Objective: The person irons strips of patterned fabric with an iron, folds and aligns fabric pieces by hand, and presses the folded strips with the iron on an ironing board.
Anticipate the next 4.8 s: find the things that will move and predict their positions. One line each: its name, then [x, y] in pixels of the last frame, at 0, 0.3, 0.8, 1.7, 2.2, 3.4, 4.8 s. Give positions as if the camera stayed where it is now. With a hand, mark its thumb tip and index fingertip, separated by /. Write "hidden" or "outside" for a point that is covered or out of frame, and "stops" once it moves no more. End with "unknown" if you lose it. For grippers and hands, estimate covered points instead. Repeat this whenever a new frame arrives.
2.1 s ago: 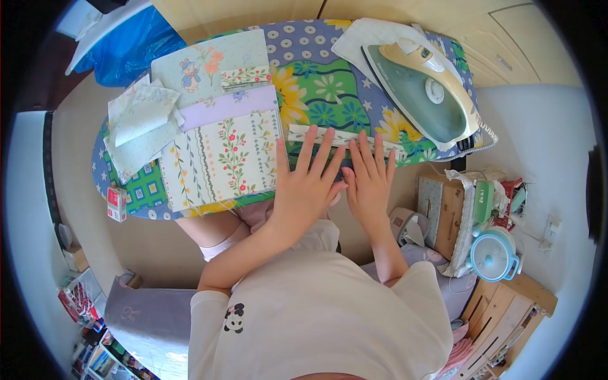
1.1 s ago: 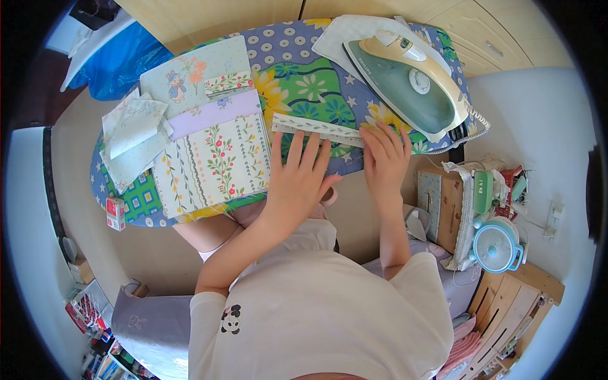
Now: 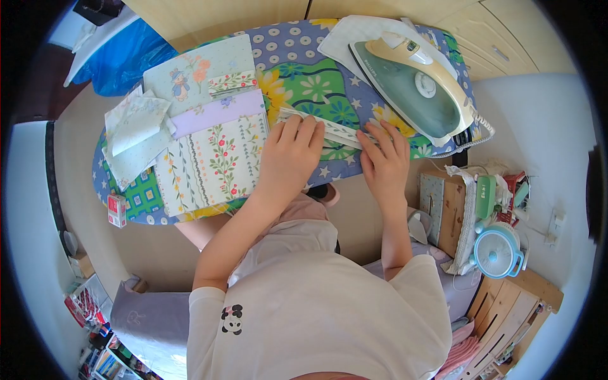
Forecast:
left hand: [311, 147]/[319, 126] [317, 147]/[315, 129] [319, 155]/[313, 131] [323, 153]/[316, 120] [325, 154]/[314, 117] [332, 159]/[333, 126] [352, 175]/[358, 139]
right hand: [365, 153]/[362, 135] [366, 155]/[362, 136] [344, 158]/[346, 134] unknown

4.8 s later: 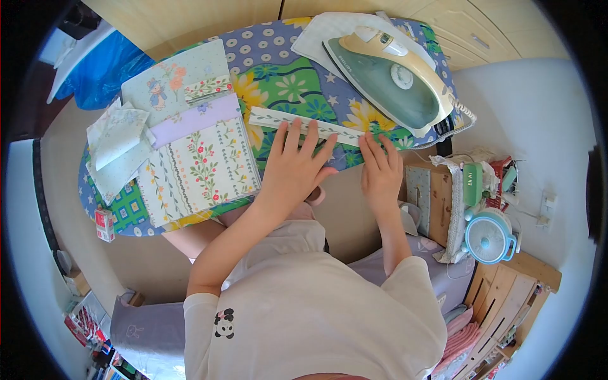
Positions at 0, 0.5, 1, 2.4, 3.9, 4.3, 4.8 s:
folded white leaf-print fabric strip: [316, 129] [316, 128] [316, 128] [312, 109] [309, 109] [305, 109] [300, 109]
green and cream steam iron: [390, 80] [390, 80] [390, 80] [374, 95] [370, 97] [362, 102] [355, 108]
left hand: [332, 172]/[335, 136] [333, 179]/[334, 138] [334, 178]/[334, 137] [330, 150]/[320, 113] [301, 143]/[279, 105] unknown
right hand: [367, 162]/[364, 140] [368, 167]/[366, 145] [359, 158]/[356, 134] [366, 86]/[379, 58] [370, 86]/[385, 59] [365, 98]/[377, 64] [357, 108]/[364, 71]

